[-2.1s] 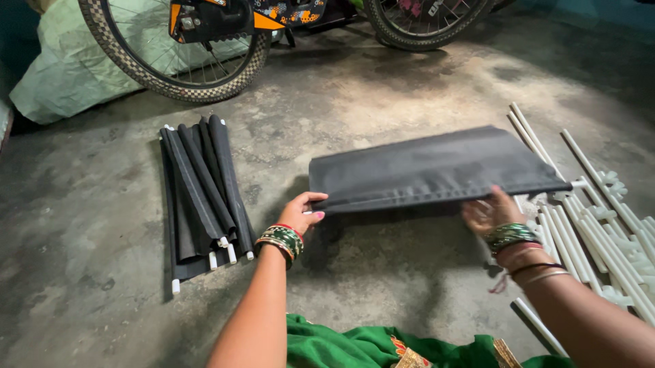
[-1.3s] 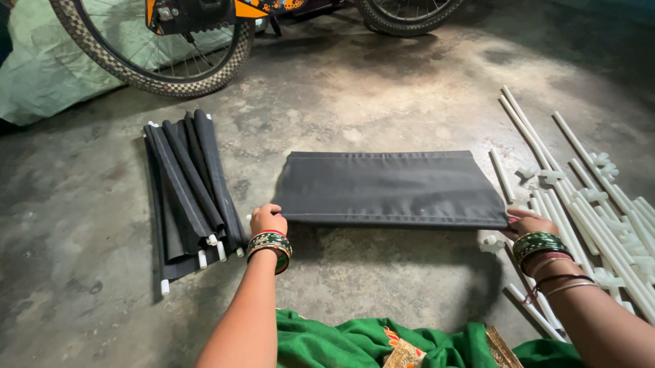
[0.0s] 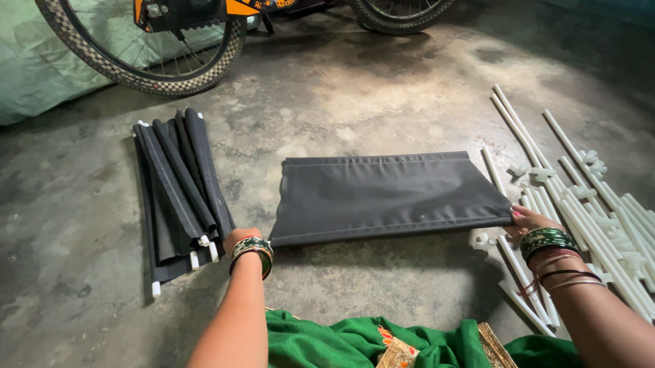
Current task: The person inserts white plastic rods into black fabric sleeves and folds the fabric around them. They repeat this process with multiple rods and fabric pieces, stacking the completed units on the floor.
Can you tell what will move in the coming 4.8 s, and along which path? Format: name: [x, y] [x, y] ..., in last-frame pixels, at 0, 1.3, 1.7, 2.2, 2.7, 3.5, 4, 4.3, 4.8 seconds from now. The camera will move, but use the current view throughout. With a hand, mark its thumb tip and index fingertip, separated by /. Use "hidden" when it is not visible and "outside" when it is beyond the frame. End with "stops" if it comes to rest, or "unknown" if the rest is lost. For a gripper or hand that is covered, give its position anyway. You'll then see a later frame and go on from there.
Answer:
black fabric sleeve: [387, 197] [363, 193] [375, 204] stops
long white plastic rod: [534, 162] [534, 162] [534, 162] [534, 162] [534, 162] [534, 162] [529, 172] [517, 178] [489, 154]
left hand: [252, 232]/[252, 236] [270, 229]/[263, 223] [405, 216]/[400, 197] [540, 230]/[539, 219] [541, 234]/[538, 228] [524, 230]/[524, 224] [530, 227]/[524, 216] [554, 219]/[555, 201] [538, 160]/[533, 156]
right hand: [509, 212]/[505, 201] [487, 216]/[485, 221] [528, 209]/[530, 210] [595, 281]/[606, 271] [632, 274]/[636, 267] [582, 239]/[586, 235] [583, 220]/[583, 225] [617, 192]/[617, 189] [633, 222]/[642, 189]

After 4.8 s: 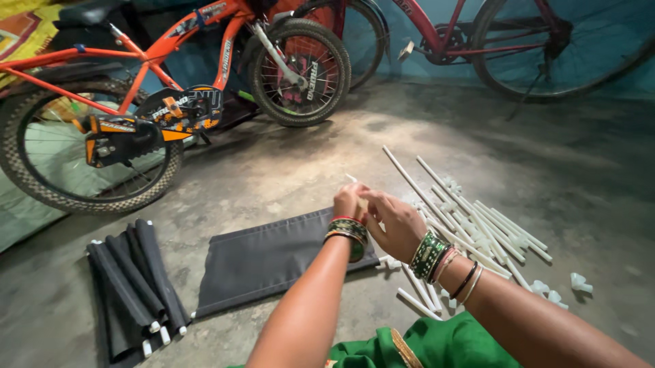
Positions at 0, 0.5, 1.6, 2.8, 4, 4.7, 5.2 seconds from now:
black fabric sleeve: [278, 261] [278, 261] [278, 261] [278, 261] [314, 227] [326, 210] [314, 213]
long white plastic rod: [363, 194] [292, 198] [163, 277] [153, 298] [154, 292] [153, 281] [118, 302]
left hand: [368, 191]/[365, 190] [226, 193]/[234, 197] [164, 264]/[167, 266] [166, 275]/[165, 276] [172, 270]/[171, 271] [148, 263]/[164, 262] [141, 277]/[147, 282]
right hand: [371, 213]/[365, 195] [395, 221]/[400, 195] [321, 266]/[323, 269] [259, 295]/[249, 271] [286, 276]/[284, 271] [291, 229]/[288, 225] [278, 259]/[276, 252]

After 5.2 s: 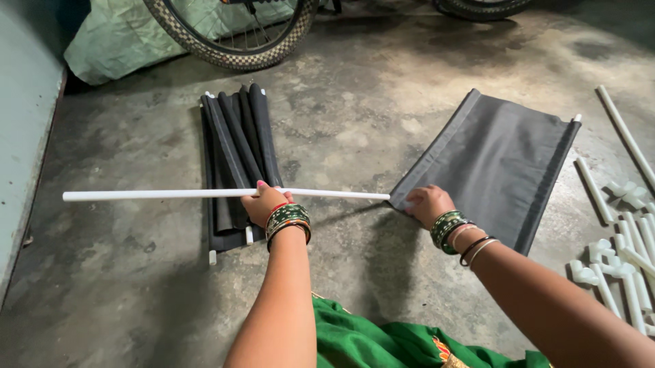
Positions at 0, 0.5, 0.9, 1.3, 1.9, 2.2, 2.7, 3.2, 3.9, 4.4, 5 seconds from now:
black fabric sleeve: [489, 169] [490, 165] [492, 166] [496, 164] [499, 156] [501, 156] [512, 157] [506, 151] [505, 146] [511, 149] [519, 149]
long white plastic rod: [230, 192] [237, 197] [240, 197] [246, 201] [259, 203] [272, 199] [305, 196] [300, 194] [301, 185] [299, 179] [311, 156]
left hand: [259, 182]/[264, 189] [261, 185]/[266, 192] [263, 187]/[268, 193] [264, 190]/[272, 195] [279, 194]/[281, 193] [295, 187]/[295, 187] [327, 185]/[325, 184] [314, 183]/[314, 183] [306, 177]/[308, 178] [311, 171]/[312, 169] [337, 151]/[338, 149]
right hand: [409, 209]/[409, 198] [403, 212]/[400, 195] [400, 202]/[401, 196] [396, 203]/[400, 196] [400, 189]/[400, 176] [394, 190]/[399, 173] [405, 195]/[409, 171] [419, 192]/[419, 171] [426, 155]/[428, 132] [432, 153]/[431, 145] [457, 129]/[451, 127]

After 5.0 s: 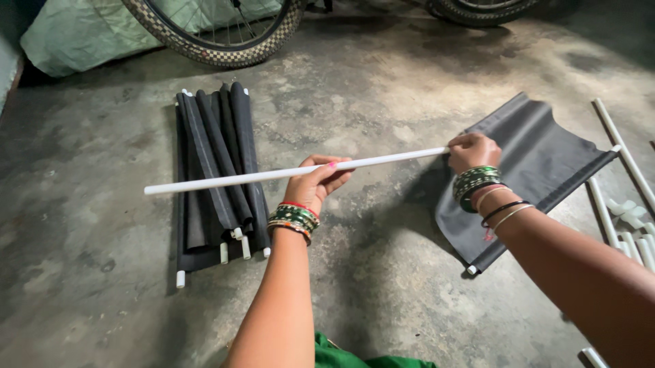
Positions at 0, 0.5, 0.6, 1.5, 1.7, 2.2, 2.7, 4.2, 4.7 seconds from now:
black fabric sleeve: [527, 169] [541, 205] [552, 204] outside outside outside [605, 265] [612, 217] [588, 218]
long white plastic rod: [302, 171] [358, 151] [367, 156] [537, 64] [571, 55] [424, 194] [345, 213] [494, 183] [516, 179]
left hand: [332, 166]/[333, 163] [401, 156]/[401, 152] [407, 158]/[405, 156] outside [310, 17]/outside [423, 204]/[427, 191] [367, 224]/[381, 194] [362, 191]/[350, 190] [318, 166]/[324, 169]
right hand: [460, 144]/[454, 141] [546, 163]/[543, 164] [566, 167]/[563, 167] outside outside outside [627, 180]/[618, 155] [525, 189]/[520, 175] [491, 191]/[486, 177]

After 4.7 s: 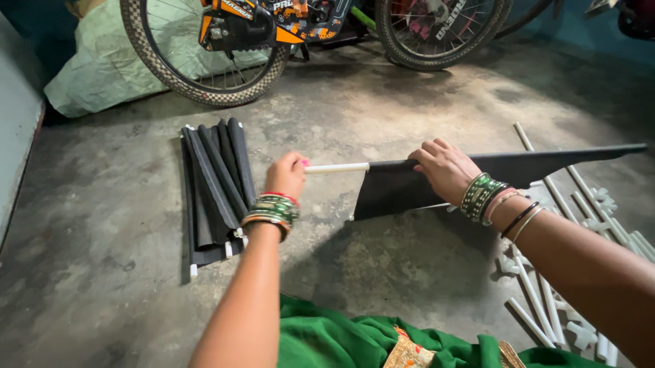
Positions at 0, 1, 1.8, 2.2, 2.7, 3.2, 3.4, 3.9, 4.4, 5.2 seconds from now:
black fabric sleeve: [471, 179] [438, 180] [402, 188] [424, 189] [429, 199] [435, 196] [427, 199] [398, 206] [395, 201] [326, 139]
long white plastic rod: [435, 163] [472, 164] [436, 154] [453, 152] [455, 165] [457, 167] [451, 172] [414, 185] [403, 206] [338, 139]
left hand: [302, 160]/[306, 163] [364, 171]/[357, 163] [286, 150]/[292, 151] [299, 152]/[304, 152] [306, 157]/[289, 141] [316, 161]/[301, 145] [313, 167]/[297, 150] [300, 192]/[294, 183] [328, 235]/[323, 221] [304, 196]/[296, 182]
right hand: [415, 167]/[412, 158] [395, 175]/[391, 164] [610, 161]/[586, 163] [627, 152]/[631, 154] [622, 156]/[631, 162] [606, 183]/[618, 190] [592, 187]/[604, 193] [536, 183]/[538, 184] [490, 191]/[495, 191] [376, 195]/[382, 184]

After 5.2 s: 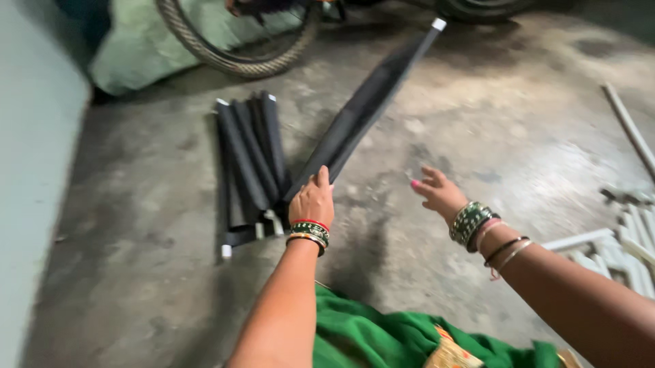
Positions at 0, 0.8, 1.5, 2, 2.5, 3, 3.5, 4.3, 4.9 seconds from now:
black fabric sleeve: [358, 118] [235, 164] [233, 164] [233, 164] [233, 164] [233, 164] [233, 164] hidden hidden
long white plastic rod: [366, 123] [238, 157] [245, 171] hidden hidden hidden hidden hidden hidden
long white plastic rod: [645, 158] [645, 158] [645, 158] [645, 158] [645, 158] [645, 158] [645, 158] outside outside
left hand: [331, 185]/[322, 170] [259, 201]/[244, 188] [418, 188]/[419, 170] outside outside outside outside outside outside
right hand: [413, 183]/[421, 169] [294, 210]/[289, 183] [432, 206]/[433, 175] outside outside outside outside outside outside

